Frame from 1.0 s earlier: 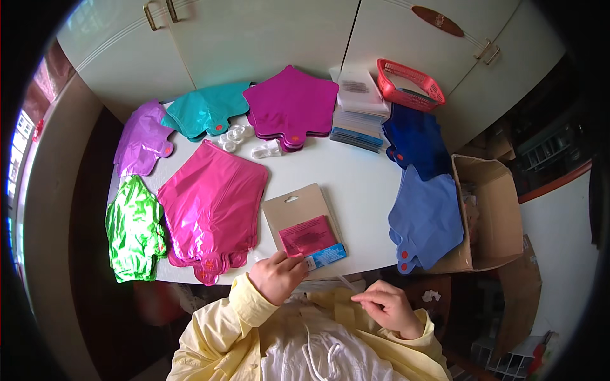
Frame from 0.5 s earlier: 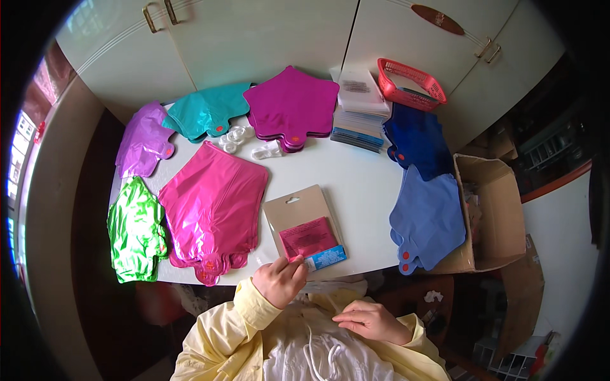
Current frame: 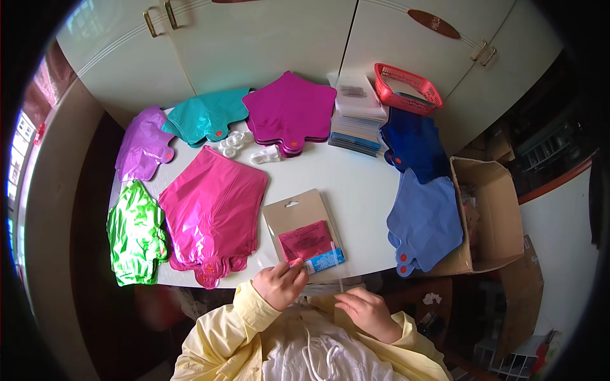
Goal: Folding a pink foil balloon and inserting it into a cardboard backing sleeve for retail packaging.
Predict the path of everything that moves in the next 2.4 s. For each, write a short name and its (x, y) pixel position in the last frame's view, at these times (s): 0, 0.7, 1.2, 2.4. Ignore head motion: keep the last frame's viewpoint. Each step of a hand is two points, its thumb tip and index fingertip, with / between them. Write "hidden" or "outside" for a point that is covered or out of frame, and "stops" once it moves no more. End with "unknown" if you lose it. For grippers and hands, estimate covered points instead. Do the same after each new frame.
left hand: (296, 279)/(299, 271) (294, 279)/(296, 274) (291, 278)/(294, 270) (273, 286)/(280, 280)
right hand: (337, 307)/(338, 298) (336, 273)/(331, 257) (334, 270)/(330, 258) (342, 269)/(337, 263)

